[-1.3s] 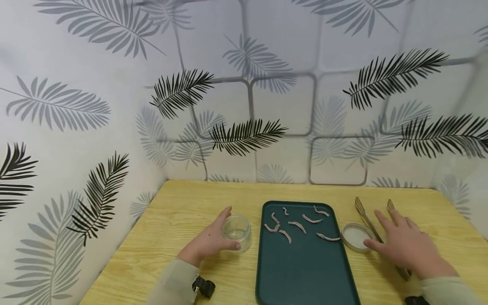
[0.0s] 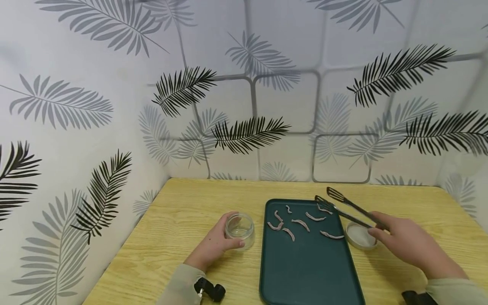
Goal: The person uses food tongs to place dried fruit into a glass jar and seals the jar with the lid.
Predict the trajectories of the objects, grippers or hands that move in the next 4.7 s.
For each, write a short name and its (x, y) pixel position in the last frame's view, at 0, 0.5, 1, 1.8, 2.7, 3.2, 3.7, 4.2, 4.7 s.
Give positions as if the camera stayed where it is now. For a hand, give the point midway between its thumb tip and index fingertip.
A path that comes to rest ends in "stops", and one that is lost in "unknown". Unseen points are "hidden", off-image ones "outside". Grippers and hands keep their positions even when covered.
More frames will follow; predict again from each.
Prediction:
metal food tongs: (353, 212) (317, 227) (309, 231) (303, 225) (275, 227) (279, 225) (302, 213) (314, 213) (318, 217)
dried fruit strip: (275, 228) (275, 228) (275, 224) (270, 215) (243, 214) (243, 229) stops
right hand: (359, 217) (327, 230) (318, 231) (314, 225) (293, 229) (295, 227) (312, 218) (323, 218) (324, 221)

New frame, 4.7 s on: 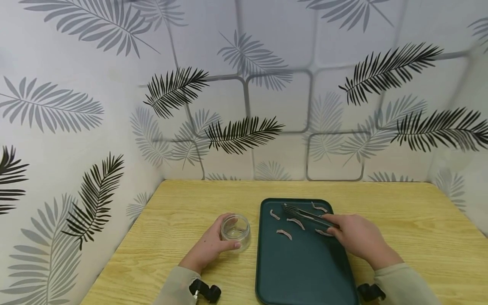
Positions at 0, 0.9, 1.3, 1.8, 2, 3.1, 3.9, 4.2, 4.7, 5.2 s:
metal food tongs: (311, 216) (301, 215) (288, 219) (274, 226) (274, 228) (298, 217) (302, 222) (301, 220) (296, 218) (286, 219)
short dried fruit strip: (285, 206) (270, 202) (255, 208) (242, 216) (239, 223) hidden hidden hidden hidden hidden
dried fruit strip: (274, 214) (274, 214) (274, 214) (274, 214) (274, 214) (274, 214) (272, 213) (270, 211) (262, 207) (250, 208)
right hand: (319, 219) (312, 217) (301, 221) (292, 226) (290, 228) (309, 219) (311, 224) (311, 221) (308, 219) (301, 221)

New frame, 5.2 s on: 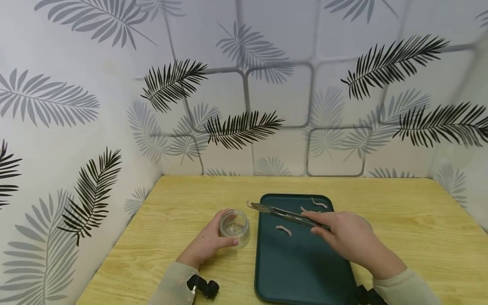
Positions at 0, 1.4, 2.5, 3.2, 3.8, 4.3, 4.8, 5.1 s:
metal food tongs: (286, 215) (288, 217) (332, 205) (338, 206) (316, 205) (291, 210) (267, 217) (259, 219)
dried fruit strip: (319, 203) (319, 203) (319, 203) (320, 201) (296, 200) (268, 205) (243, 214) (235, 216)
right hand: (301, 217) (301, 218) (338, 207) (345, 209) (326, 208) (301, 213) (284, 218) (277, 219)

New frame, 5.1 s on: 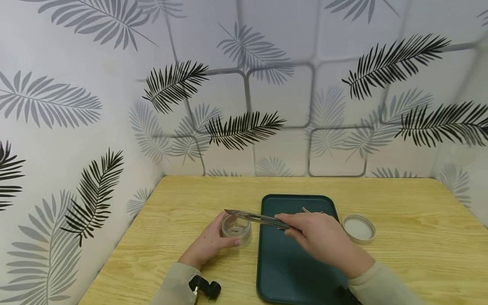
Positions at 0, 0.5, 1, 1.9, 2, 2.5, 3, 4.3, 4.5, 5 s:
metal food tongs: (261, 219) (262, 219) (274, 215) (313, 212) (318, 213) (324, 223) (320, 223) (268, 222) (266, 221) (272, 219)
dried fruit strip: (298, 218) (298, 218) (298, 218) (298, 218) (298, 218) (297, 218) (291, 218) (239, 217) (238, 224) hidden
right hand: (279, 219) (279, 219) (288, 216) (324, 216) (327, 217) (335, 227) (332, 227) (286, 223) (283, 223) (287, 221)

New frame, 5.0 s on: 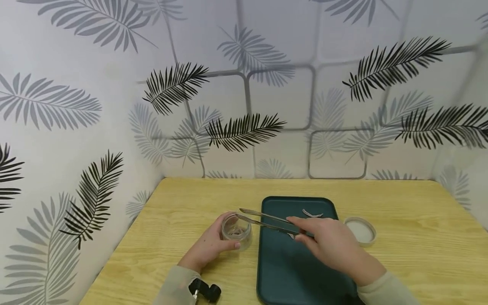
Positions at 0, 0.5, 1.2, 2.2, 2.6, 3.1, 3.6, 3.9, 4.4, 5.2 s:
metal food tongs: (272, 221) (290, 221) (308, 228) (313, 235) (310, 231) (301, 224) (285, 218) (273, 216) (265, 218) (285, 218)
dried fruit strip: (291, 235) (291, 235) (291, 235) (288, 231) (286, 229) (275, 221) (259, 214) (247, 213) (241, 217) hidden
right hand: (288, 223) (303, 223) (320, 229) (324, 235) (323, 232) (315, 225) (301, 221) (291, 218) (282, 219) (298, 220)

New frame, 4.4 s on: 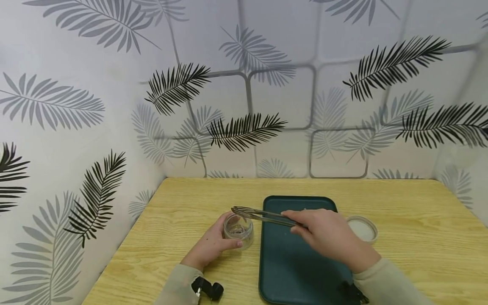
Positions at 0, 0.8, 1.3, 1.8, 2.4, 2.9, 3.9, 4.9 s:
metal food tongs: (267, 217) (286, 217) (310, 217) (331, 217) (341, 218) (338, 216) (299, 218) (270, 222)
dried fruit strip: (311, 213) (311, 213) (311, 213) (311, 213) (315, 209) (307, 207) (269, 211) (241, 222)
right hand: (284, 217) (299, 219) (320, 220) (341, 219) (352, 222) (347, 219) (313, 221) (287, 222)

